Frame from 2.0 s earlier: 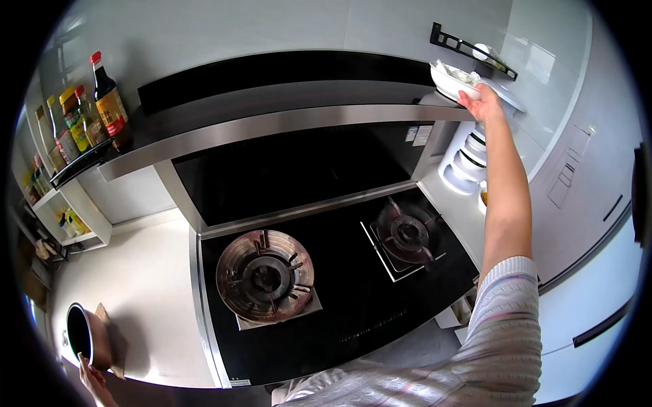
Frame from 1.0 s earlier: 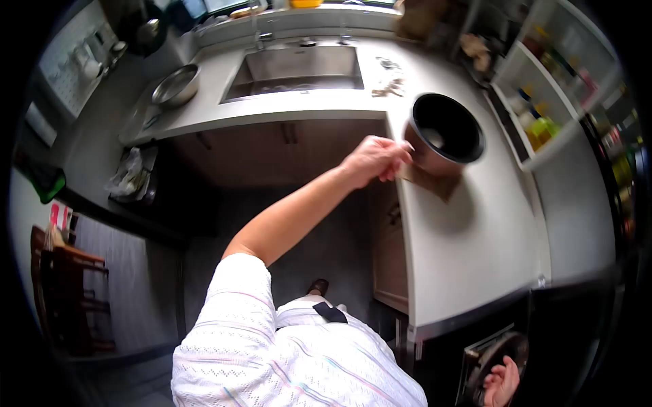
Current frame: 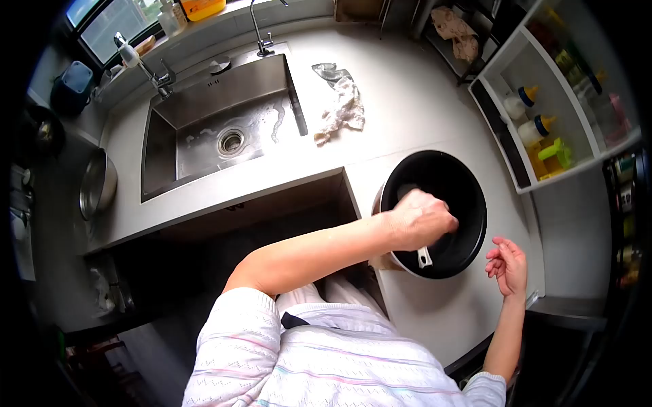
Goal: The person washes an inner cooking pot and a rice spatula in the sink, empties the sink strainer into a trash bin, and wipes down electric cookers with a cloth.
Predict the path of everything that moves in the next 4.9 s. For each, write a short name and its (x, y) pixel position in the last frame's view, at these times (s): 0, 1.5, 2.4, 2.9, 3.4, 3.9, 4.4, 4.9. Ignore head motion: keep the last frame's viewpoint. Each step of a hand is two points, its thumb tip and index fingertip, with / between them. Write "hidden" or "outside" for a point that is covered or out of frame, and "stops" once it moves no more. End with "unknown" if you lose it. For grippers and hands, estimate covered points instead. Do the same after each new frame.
white dishcloth: (341, 110) (336, 107) (353, 66) (344, 88) (312, 86) (216, 118) (126, 108) (126, 131)
left hand: (433, 223)/(441, 218) (183, 84)/(191, 68) (391, 119)/(406, 114) (334, 121)/(337, 112) (312, 76)/(315, 80) (207, 134)/(208, 128) (109, 117)/(110, 113) (83, 217)/(80, 218)
right hand: (504, 243)/(496, 240) (323, 114)/(323, 104) (418, 191)/(418, 188) (429, 197)/(423, 193) (338, 100)/(339, 73) (236, 98)/(231, 103) (141, 100)/(137, 101) (121, 149)/(119, 140)

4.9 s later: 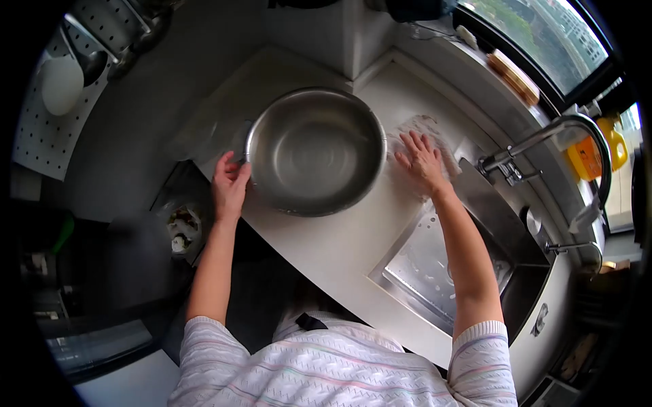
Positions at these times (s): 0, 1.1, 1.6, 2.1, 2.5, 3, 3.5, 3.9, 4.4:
copper-colored inner cooking pot: outside outside outside outside (492, 318) (441, 160) stops
white dishcloth: (426, 151) (410, 176) (410, 176) (410, 176) (410, 176) hidden hidden hidden hidden
stainless steel basin: (316, 152) (298, 151) (306, 148) (305, 158) stops
chrome gooseneck faucet with filter: (565, 124) (565, 124) (565, 124) (565, 124) (565, 124) (565, 124) (565, 124) (560, 95) (559, 94)
left hand: (247, 168)/(237, 154) (248, 182)/(247, 158) (268, 164)/(254, 141) (373, 301)/(388, 293) (366, 275)/(378, 271) (370, 247)/(385, 242) (405, 237)/(417, 228) (414, 228)/(424, 223) (403, 231)/(413, 223)
right hand: (396, 158)/(402, 137) (427, 246)/(432, 230) outside outside (497, 365)/(496, 371) (471, 202)/(460, 211) (615, 216)/(598, 207) (559, 102)/(533, 106) (533, 163)/(534, 159)

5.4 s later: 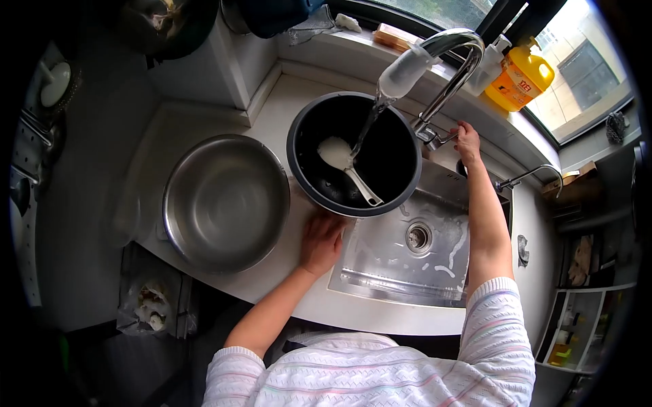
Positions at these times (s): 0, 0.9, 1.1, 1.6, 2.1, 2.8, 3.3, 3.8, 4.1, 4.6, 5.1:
brown cloth: hidden (498, 363) (502, 363) (487, 361) (523, 348) (526, 300) (505, 296) (498, 314) (453, 312) (326, 279) (327, 253)
left hand: (338, 234)/(346, 223) (342, 233)/(349, 224) (339, 230)/(343, 220) (333, 227)/(336, 214) (485, 316)/(490, 311) (512, 311)/(520, 302) (498, 307)/(501, 299) (485, 311)/(487, 309) (450, 301)/(454, 298) (292, 276)/(298, 267) (309, 261)/(306, 252)
right hand: (458, 126)/(458, 120) (490, 369)/(497, 373) (486, 359)/(496, 360) (498, 364)/(497, 367) (540, 345)/(537, 343) (544, 300)/(544, 292) (526, 295)/(526, 293) (529, 307)/(528, 306) (479, 313)/(476, 313) (480, 286)/(476, 284) (422, 242)/(416, 234)

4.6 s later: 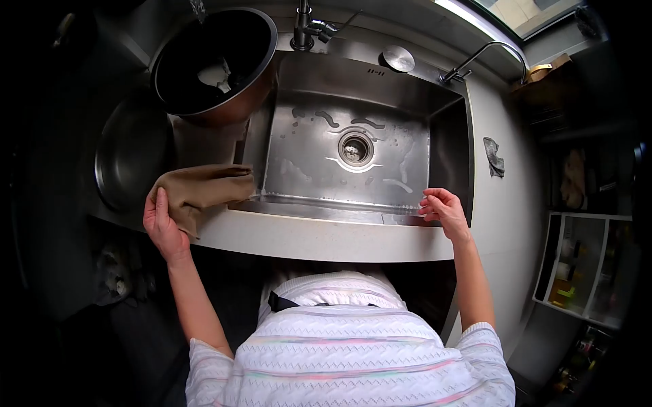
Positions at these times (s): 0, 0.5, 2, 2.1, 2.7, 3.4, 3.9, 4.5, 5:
brown cloth: (202, 193) (227, 172) (219, 177) stops
metal sink strainer: (354, 149) (353, 150) (311, 165) (205, 212) (88, 304) (94, 296) (85, 294) (97, 294) (102, 296)
left hand: (157, 191)/(164, 181) (203, 183)/(199, 175) (206, 192)/(192, 179) (178, 240)/(166, 226) (133, 300)/(125, 292) (132, 303)/(124, 295) (124, 301)/(116, 292) (129, 302)/(128, 300) (132, 302)/(130, 300)
right hand: (429, 195)/(424, 193) (360, 154)/(354, 147) (326, 172)/(323, 166) (229, 222)/(223, 215) (87, 296)/(91, 297) (94, 283)/(96, 286) (82, 278)/(86, 283) (100, 278)/(103, 283) (102, 279)/(105, 283)

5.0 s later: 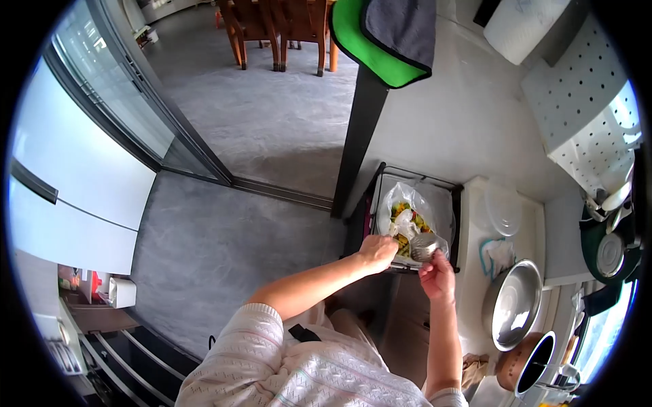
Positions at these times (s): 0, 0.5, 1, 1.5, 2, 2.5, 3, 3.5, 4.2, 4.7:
white rice spatula: hidden hidden hidden hidden (524, 349) (524, 349) (524, 349) (524, 349) (517, 363) (526, 372)
brown cloth: (474, 369) (474, 369) (474, 369) (474, 369) (474, 369) (474, 369) (474, 369) (474, 369) (472, 376) (491, 377)
metal sink strainer: (427, 247) (427, 237) (431, 248) (486, 363) outside stops
left hand: (385, 258)/(386, 252) (383, 255)/(389, 251) (374, 255)/(378, 254) (354, 271)/(359, 269) (392, 330)/(396, 327) (370, 352)/(374, 349) (385, 360)/(389, 357) (433, 367)/(437, 364) (500, 378)/(504, 379) (524, 378)/(524, 379)
right hand: (440, 250)/(436, 253) (428, 246)/(425, 249) (425, 270)/(425, 260) (472, 377)/(478, 371) outside (452, 400)/(455, 398) (524, 392)/(523, 393) (525, 366)/(524, 366) (517, 379)/(515, 376) (523, 378)/(520, 381)

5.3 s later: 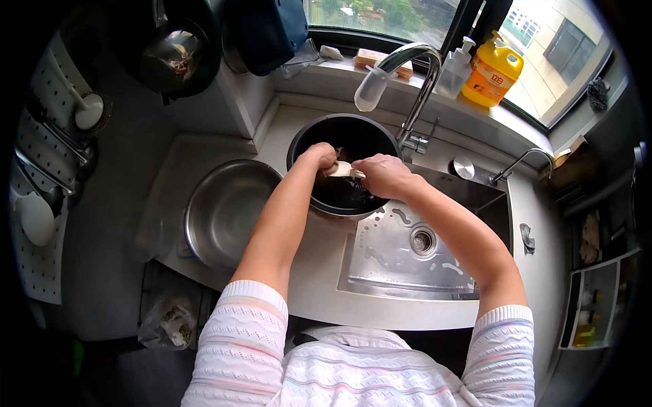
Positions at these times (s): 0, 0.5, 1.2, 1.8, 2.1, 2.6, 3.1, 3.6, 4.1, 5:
white rice spatula: (348, 171) (362, 164) (374, 159) (364, 172) (371, 158) (366, 165) (372, 157) (375, 157) (369, 162) (395, 163)
brown cloth: (332, 170) (347, 160) (363, 133) (333, 181) (354, 174) (346, 180) (352, 167) (332, 183) (332, 184) (353, 194)
left hand: (331, 166)/(328, 165) (344, 146)/(346, 143) (366, 142)/(371, 135) (338, 169)/(335, 168) (369, 156)/(370, 151) (334, 149)/(331, 145) (361, 149)/(367, 142) (336, 163)/(335, 157) (342, 138)/(344, 135) (352, 157)/(359, 145)
right hand: (368, 181)/(356, 169) (357, 164)/(358, 172) (374, 169)/(374, 175) (394, 173)/(392, 174) (386, 166)/(385, 167) (396, 174)/(396, 176) (391, 165)/(393, 166) (391, 171)/(394, 177) (382, 171)/(379, 179) (429, 173)/(412, 173)

